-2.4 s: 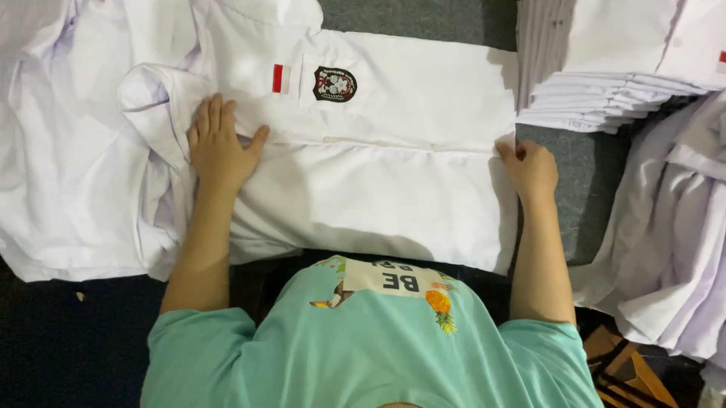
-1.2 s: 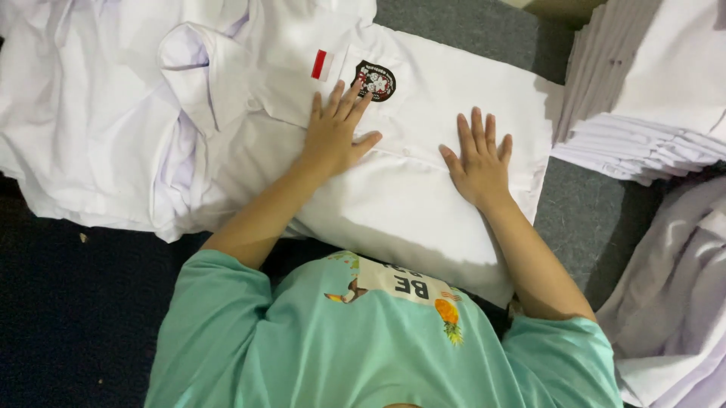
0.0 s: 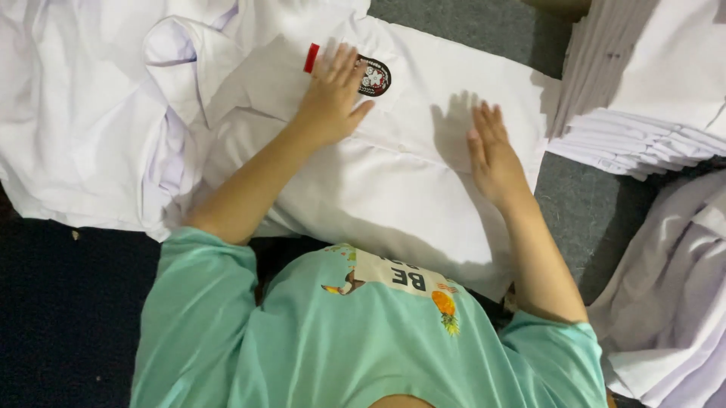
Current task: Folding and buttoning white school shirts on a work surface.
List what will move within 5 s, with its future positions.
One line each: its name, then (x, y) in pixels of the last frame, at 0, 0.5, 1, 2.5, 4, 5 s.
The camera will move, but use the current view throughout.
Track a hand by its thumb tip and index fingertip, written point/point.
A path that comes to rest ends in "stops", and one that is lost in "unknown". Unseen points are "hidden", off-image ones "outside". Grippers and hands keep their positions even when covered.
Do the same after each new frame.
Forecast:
left hand: (375, 101)/(366, 61) (372, 60)/(361, 25) (335, 40)/(313, 10) unknown
right hand: (472, 133)/(475, 108) (467, 88)/(479, 61) (496, 86)/(523, 66) (446, 88)/(457, 61) stops

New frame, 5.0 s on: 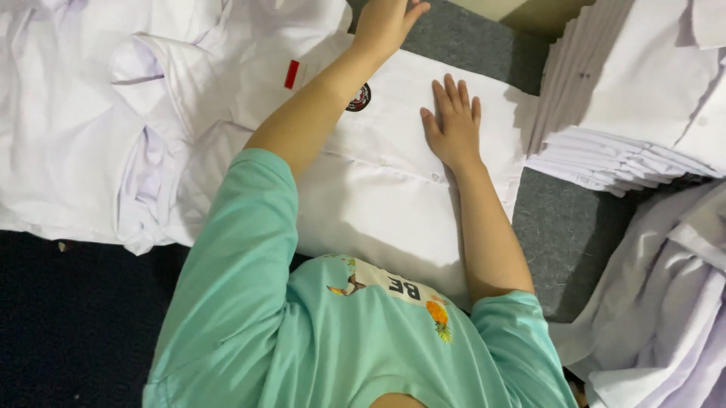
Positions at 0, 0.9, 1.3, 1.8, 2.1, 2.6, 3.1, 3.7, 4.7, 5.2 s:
white school shirt with badge: (349, 156) (347, 158) (347, 152) (346, 162) (343, 163) (334, 158) (332, 161) (325, 168) (334, 203) (362, 234)
left hand: (428, 6)/(414, 7) (296, 66)/(272, 37) (287, 65)/(264, 33) (335, 205)/(335, 166) (269, 195)/(259, 156) (192, 211)/(146, 189) (147, 193)/(146, 203) (130, 188)/(125, 190) (167, 164)/(153, 169) (233, 119)/(228, 107)
right hand: (425, 111)/(435, 82) (416, 116)/(425, 86) (486, 100)/(525, 90) (369, 225)/(376, 188) (447, 233)/(462, 208) (481, 271)/(503, 267) (489, 278)/(494, 286) (488, 258)/(496, 260) (501, 207)/(537, 191) (536, 282)/(544, 284)

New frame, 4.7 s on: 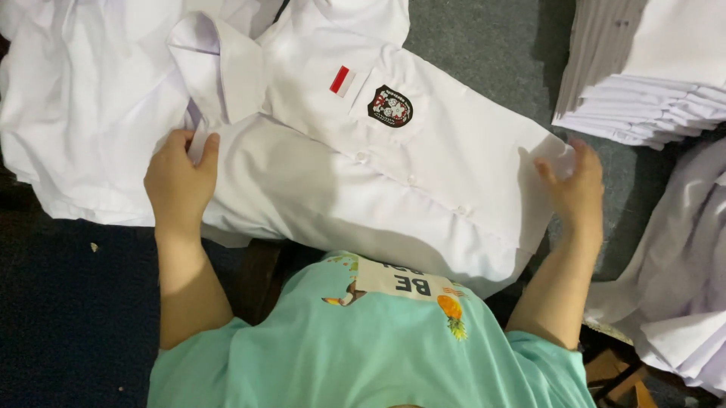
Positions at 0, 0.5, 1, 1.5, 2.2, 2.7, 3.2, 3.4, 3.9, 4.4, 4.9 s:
white school shirt with badge: (374, 167) (403, 197) (441, 188) (430, 181) (439, 116) (433, 128) (422, 146) (396, 160) (395, 171) stops
left hand: (212, 138)/(198, 145) (271, 89)/(265, 79) (356, 7)/outside (292, 96)/(261, 70) outside (354, 193)/(334, 213) (288, 183)/(285, 200) (275, 185)/(280, 190) (270, 216)/(269, 214) (271, 85)/(255, 82) (201, 31)/(191, 14)
right hand: (541, 160)/(576, 142) (581, 233)/(588, 236) (574, 269)/(583, 266) (489, 103)/(505, 48) outside (548, 194)/(567, 192) (552, 214)/(561, 231) (502, 257)/(501, 260) (488, 294)/(488, 304) (475, 262)/(472, 263) (484, 245)/(478, 247)

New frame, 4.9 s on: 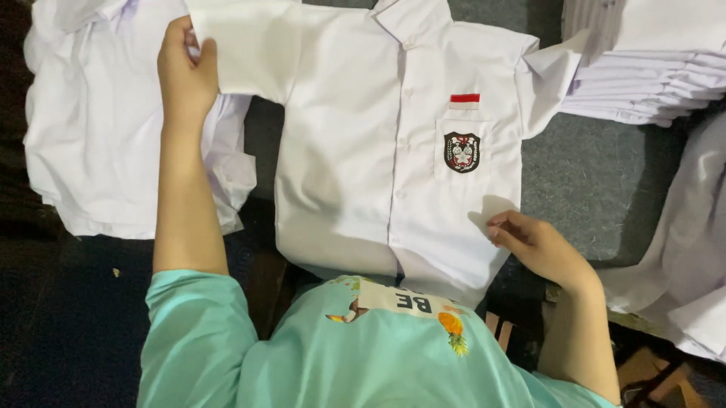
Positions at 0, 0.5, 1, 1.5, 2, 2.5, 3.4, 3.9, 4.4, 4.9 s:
white school shirt with badge: (399, 164) (400, 161) (391, 155) (399, 137) (399, 140) (397, 151) (396, 146) stops
left hand: (204, 44)/(194, 29) (413, 95)/(411, 62) (518, 92)/(523, 67) (537, 97)/(531, 68) (541, 104)/(556, 69) (477, 62)/(481, 34) (423, 48)/(415, 13) (403, 31)/(406, 18) (451, 60)/(458, 40) (456, 65)/(452, 30)
right hand: (493, 231)/(487, 234) (566, 108)/(573, 105) (545, 112)/(548, 113) (611, 91)/(595, 113) (564, 99)/(586, 82) (609, 95)/(620, 85) (414, 81)/(420, 46) (455, 52)/(468, 34) (457, 60)/(457, 35) (483, 42)/(497, 25)

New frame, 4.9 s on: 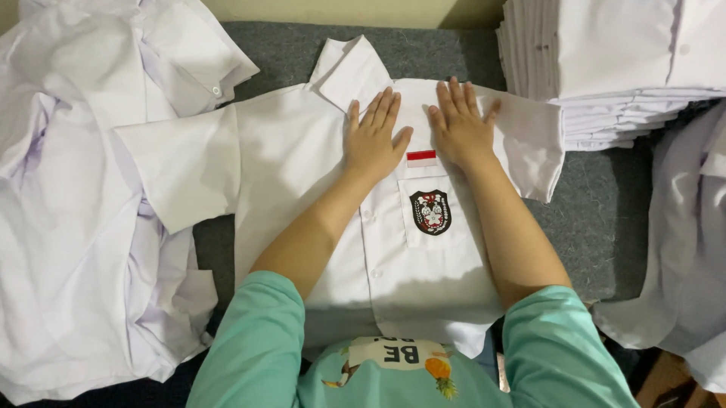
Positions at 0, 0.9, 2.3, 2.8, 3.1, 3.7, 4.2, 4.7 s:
left hand: (410, 128)/(398, 93) (438, 163)/(420, 113) (415, 148)/(409, 110) (412, 131)/(410, 101) (393, 120)/(398, 114) (290, 132)/(274, 107) (333, 95)/(315, 70) (334, 94)/(323, 79)
right hand: (432, 105)/(442, 82) (462, 99)/(462, 74) (400, 127)/(412, 102) (414, 115)/(430, 90) (406, 113)/(419, 90) (409, 114)/(420, 90) (388, 135)/(394, 93) (413, 113)/(422, 89)

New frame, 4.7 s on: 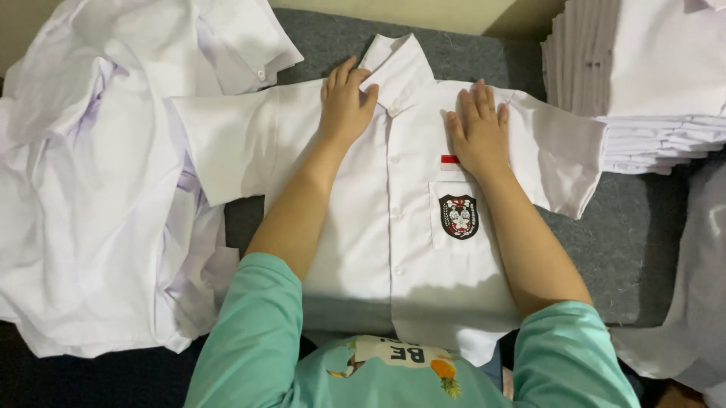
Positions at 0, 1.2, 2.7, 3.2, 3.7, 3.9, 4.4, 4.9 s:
left hand: (374, 89)/(365, 73) (373, 93)/(374, 80) (342, 65)/(353, 70) (361, 77)/(356, 56) (357, 70)/(356, 52) (356, 75)/(357, 47) (370, 80)/(364, 67) (408, 102)/(411, 92)
right hand: (452, 115)/(462, 92) (395, 91)/(405, 75) (371, 109)/(370, 104) (384, 97)/(395, 95) (387, 105)/(397, 110) (381, 106)/(389, 107) (412, 74)/(413, 50) (428, 64)/(433, 55)

